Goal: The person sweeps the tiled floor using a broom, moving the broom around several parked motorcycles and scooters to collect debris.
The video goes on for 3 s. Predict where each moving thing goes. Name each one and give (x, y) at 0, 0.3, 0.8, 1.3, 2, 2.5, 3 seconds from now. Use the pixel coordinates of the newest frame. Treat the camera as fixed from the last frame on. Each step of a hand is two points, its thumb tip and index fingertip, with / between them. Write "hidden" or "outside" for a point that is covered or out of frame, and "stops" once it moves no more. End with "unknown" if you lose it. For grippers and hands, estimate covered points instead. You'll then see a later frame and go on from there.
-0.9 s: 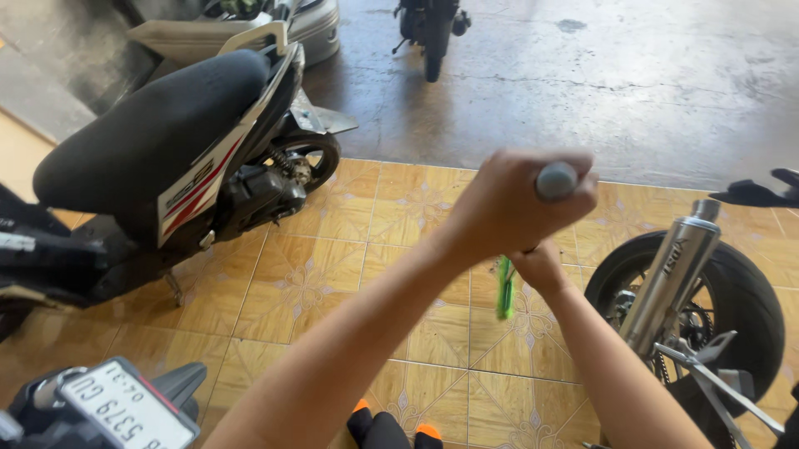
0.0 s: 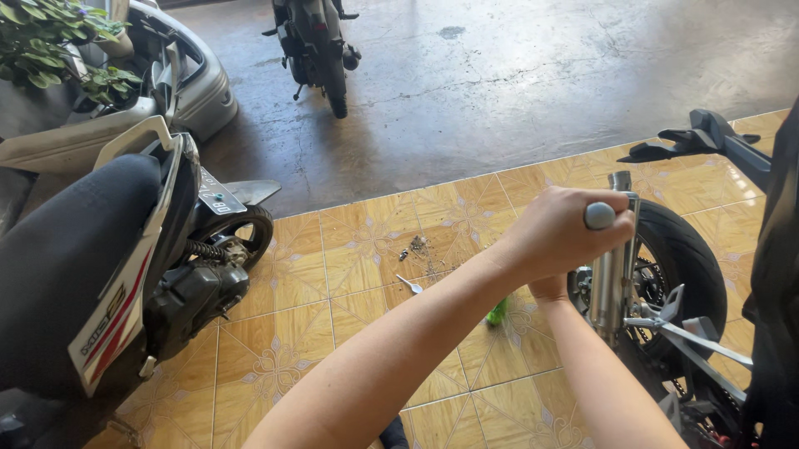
broom with green bristles and gray handle: (539, 274) (549, 280) (515, 279) (525, 259) (522, 205) (493, 266) (531, 204)
left hand: (630, 212)/(615, 231) (604, 186)/(599, 210) (586, 210)/(578, 225) (570, 159)/(563, 182) (553, 191)/(546, 200) (530, 170)/(528, 192) (541, 170)/(530, 184)
right hand: (519, 238)/(526, 219) (532, 265)/(534, 283) (506, 254)/(506, 258) (514, 258)/(523, 280) (554, 193)/(534, 196) (490, 270)/(490, 287) (498, 198)/(499, 200)

